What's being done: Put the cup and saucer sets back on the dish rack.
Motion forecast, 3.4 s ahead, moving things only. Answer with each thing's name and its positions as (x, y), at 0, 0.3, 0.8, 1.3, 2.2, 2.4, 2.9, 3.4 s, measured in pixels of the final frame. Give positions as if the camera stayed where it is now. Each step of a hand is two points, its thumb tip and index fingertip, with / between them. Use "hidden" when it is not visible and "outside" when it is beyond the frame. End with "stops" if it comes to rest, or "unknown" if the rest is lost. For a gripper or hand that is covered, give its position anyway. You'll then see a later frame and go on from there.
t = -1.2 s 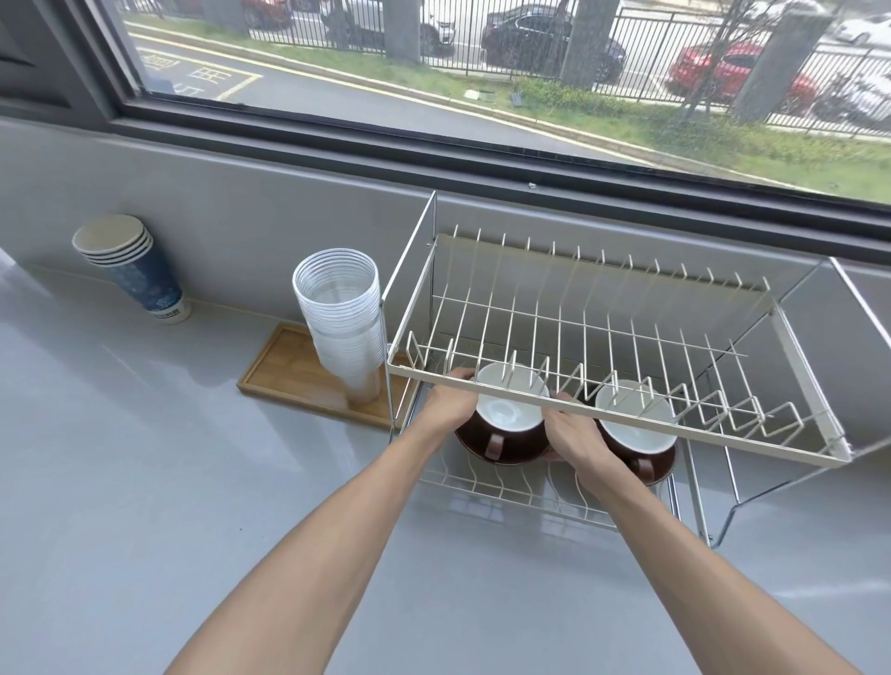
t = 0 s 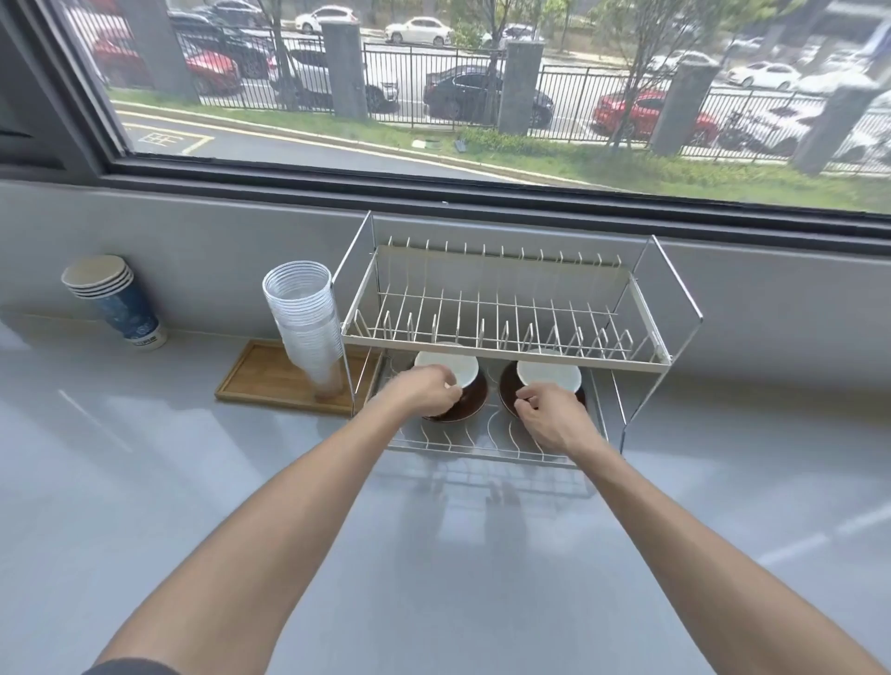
left hand: (453, 384)/(450, 379) (505, 374)/(496, 370) (520, 373)/(504, 390) (527, 382)/(509, 387) (430, 363)/(423, 385) (423, 359)/(413, 364) (423, 371)/(419, 375) (426, 379)/(416, 377)
right hand: (523, 400)/(518, 395) (568, 397)/(568, 382) (571, 381)/(574, 392) (577, 388)/(573, 394) (492, 364)/(494, 365) (469, 360)/(479, 360) (470, 370)/(472, 386) (467, 373)/(477, 378)

